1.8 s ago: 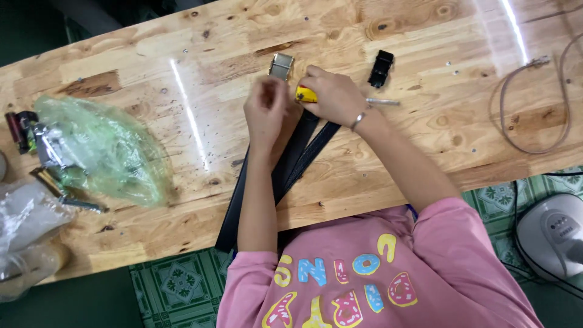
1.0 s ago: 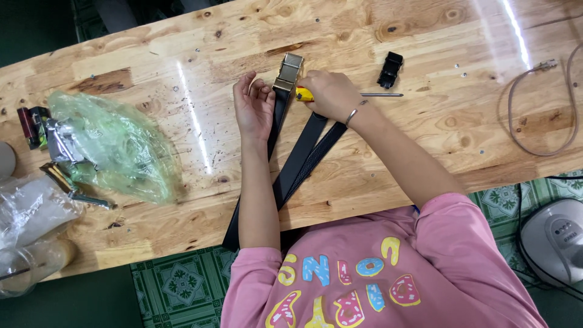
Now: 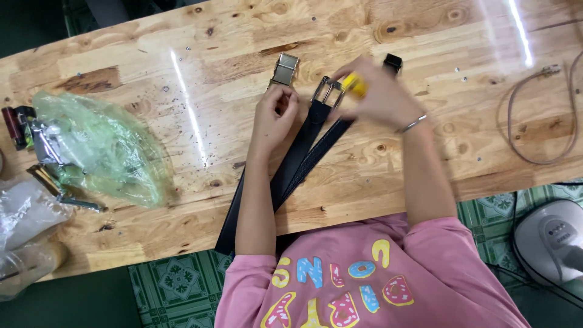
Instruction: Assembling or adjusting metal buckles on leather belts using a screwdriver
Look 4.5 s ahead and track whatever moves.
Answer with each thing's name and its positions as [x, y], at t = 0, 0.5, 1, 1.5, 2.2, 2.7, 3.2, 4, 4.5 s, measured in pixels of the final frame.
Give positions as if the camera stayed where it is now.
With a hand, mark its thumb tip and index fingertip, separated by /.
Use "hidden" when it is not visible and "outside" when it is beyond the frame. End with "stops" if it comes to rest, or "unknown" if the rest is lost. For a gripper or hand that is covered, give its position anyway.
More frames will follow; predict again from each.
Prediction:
yellow and red screwdriver: [357, 87] [347, 94] [348, 92] [359, 83] [351, 89] [353, 88] [355, 86] [354, 102] [338, 118]
silver pin buckle with leather tab: [325, 96] [325, 97] [328, 93] [336, 77] [329, 82] [329, 80] [335, 76] [344, 75] [344, 75]
left hand: [293, 97]/[297, 101] [323, 114]/[308, 108] [322, 113]/[313, 100] [317, 94]/[313, 77] [315, 93]/[314, 80] [315, 93]/[315, 80] [296, 88]/[305, 72] [308, 98]/[317, 102] [290, 91]/[297, 114]
right hand: [341, 109]/[337, 81] [333, 103]/[339, 89] [338, 99]/[341, 83] [350, 85]/[353, 72] [340, 93]/[344, 79] [342, 89]/[346, 76] [337, 84]/[342, 68] [333, 98]/[330, 85] [319, 116]/[322, 106]

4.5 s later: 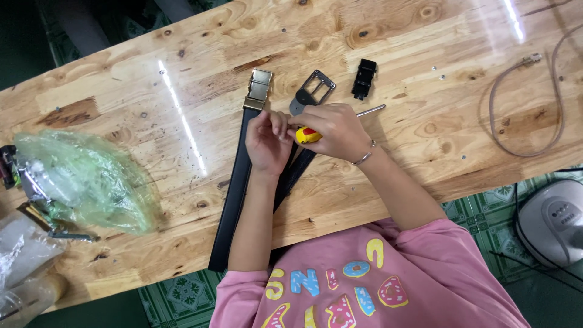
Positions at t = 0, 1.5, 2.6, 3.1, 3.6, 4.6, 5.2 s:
yellow and red screwdriver: [311, 135] [318, 115] [314, 115] [312, 113] [314, 107] [315, 104] [323, 108]
silver pin buckle with leather tab: [313, 91] [309, 88] [311, 89] [301, 102] [297, 115] [300, 106] [304, 112]
left hand: [262, 111]/[272, 132] [283, 118]/[289, 100] [266, 104]/[270, 97] [267, 104]/[270, 96] [281, 105]/[283, 100] [297, 112]/[297, 106] [299, 116]/[301, 113]
right hand: [292, 134]/[293, 124] [301, 117]/[295, 106] [306, 121]/[293, 98] [304, 122]/[299, 97] [302, 115]/[294, 94] [302, 110]/[300, 89] [307, 118]/[302, 97]

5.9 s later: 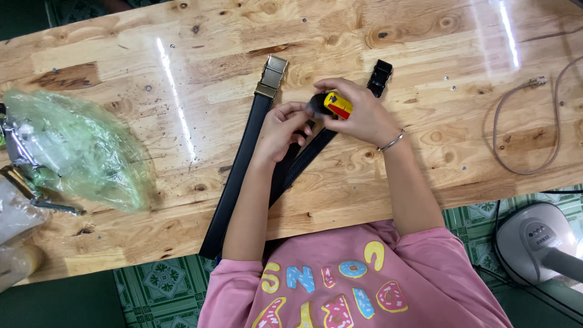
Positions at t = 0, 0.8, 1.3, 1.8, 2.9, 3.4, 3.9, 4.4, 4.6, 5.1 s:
yellow and red screwdriver: [340, 106] [336, 103] [332, 113] [335, 115] [336, 111] [327, 113] [330, 120] [327, 125] stops
silver pin buckle with leather tab: [319, 105] [320, 104] [316, 114] [321, 126] [314, 114] [312, 105] stops
left hand: [312, 112]/[310, 108] [309, 131]/[290, 121] [316, 139]/[299, 131] [319, 140]/[312, 131] [306, 129]/[299, 132] [299, 128]/[296, 133] [301, 125]/[298, 130] [298, 125]/[300, 124] [295, 121]/[302, 121] [298, 119]/[300, 123]
right hand: [324, 119]/[315, 85] [326, 118]/[320, 94] [317, 123]/[310, 105] [321, 127]/[315, 113] [318, 123]/[321, 104] [317, 116]/[315, 106] [316, 127]/[315, 116] [314, 130]/[313, 121] stops

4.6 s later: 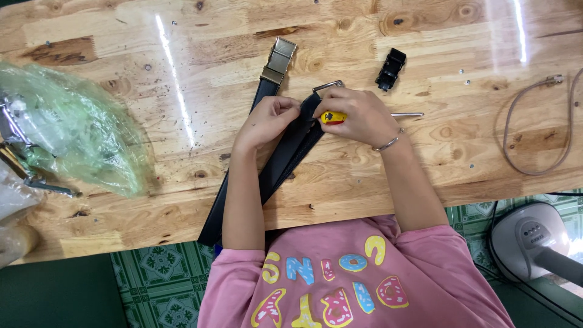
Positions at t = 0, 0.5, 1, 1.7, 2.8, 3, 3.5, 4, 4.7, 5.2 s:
yellow and red screwdriver: [335, 118] [336, 116] [414, 66] [409, 65] [336, 110] [336, 111] [337, 108] [338, 106] [332, 117] [329, 112]
silver pin buckle with leather tab: [322, 94] [322, 94] [330, 98] [329, 100] [325, 96] [325, 96] [325, 96] [322, 95] [319, 100] [316, 106]
left hand: [301, 108]/[309, 109] [305, 107]/[308, 111] [310, 107]/[302, 120] [311, 112]/[304, 120] [310, 119]/[315, 117] [311, 120]/[314, 117] [309, 120]/[312, 118] [312, 115]/[313, 117] [306, 115]/[314, 117] [302, 117]/[311, 119]
right hand: [320, 123]/[320, 117] [322, 123]/[323, 114] [392, 67]/[392, 60] [391, 64]/[394, 65] [315, 119]/[315, 109] [315, 119]/[316, 109] [316, 115]/[316, 108] [318, 114]/[319, 107] [314, 123]/[312, 114] [313, 122]/[322, 113]

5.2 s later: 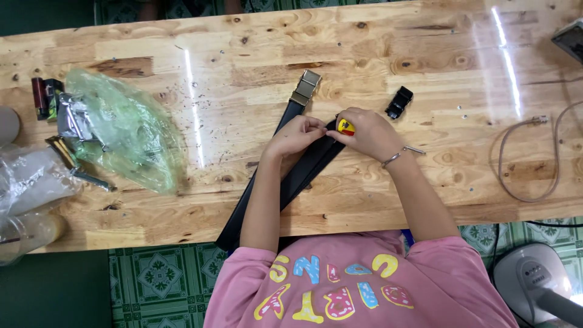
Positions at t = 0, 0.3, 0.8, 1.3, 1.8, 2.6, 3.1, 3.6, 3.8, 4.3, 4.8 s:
yellow and red screwdriver: [347, 128] [373, 106] [394, 109] [367, 109] [359, 110] [364, 100] [351, 113] [362, 95] [363, 88] [352, 81] [357, 77]
silver pin buckle with leather tab: [335, 123] [346, 123] [345, 121] [343, 114] [340, 116] [344, 112] [345, 113] [342, 116] [343, 111] [339, 116] [350, 117]
small silver screw: hidden [330, 130] [329, 128] [340, 111] [337, 112] [339, 105] [338, 106] [335, 102] [333, 100] [329, 97] [337, 95]
right hand: [333, 135]/[340, 128] [363, 115]/[360, 99] [385, 125]/[388, 95] [363, 122]/[367, 98] [354, 122]/[357, 102] [352, 99]/[361, 73] [348, 124]/[345, 103] [370, 105]/[358, 68] [357, 95]/[356, 62] [343, 82]/[348, 57] [343, 91]/[350, 41]

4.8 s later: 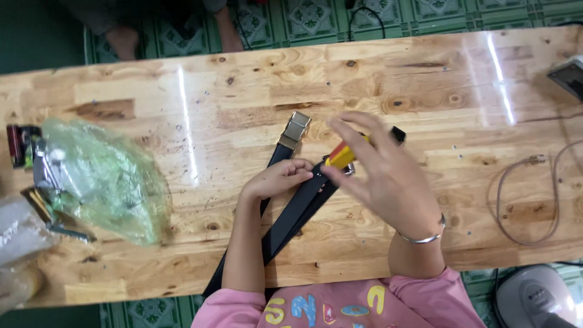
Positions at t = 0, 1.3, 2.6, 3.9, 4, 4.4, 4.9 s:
yellow and red screwdriver: [340, 156] [351, 168] [361, 176] [359, 179] [354, 180] [337, 184] [356, 172]
silver pin buckle with leather tab: [339, 168] [331, 168] [335, 161] [337, 161] [332, 162] [324, 170] [332, 165]
small silver screw: [319, 174] hidden [341, 182] [333, 181] [328, 183] [324, 184] [320, 185]
right hand: [326, 169]/[331, 120] [343, 178]/[341, 125] [362, 187]/[363, 147] [352, 179]/[359, 147] [347, 180]/[350, 146] [338, 201]/[323, 169] [350, 170]/[357, 157]

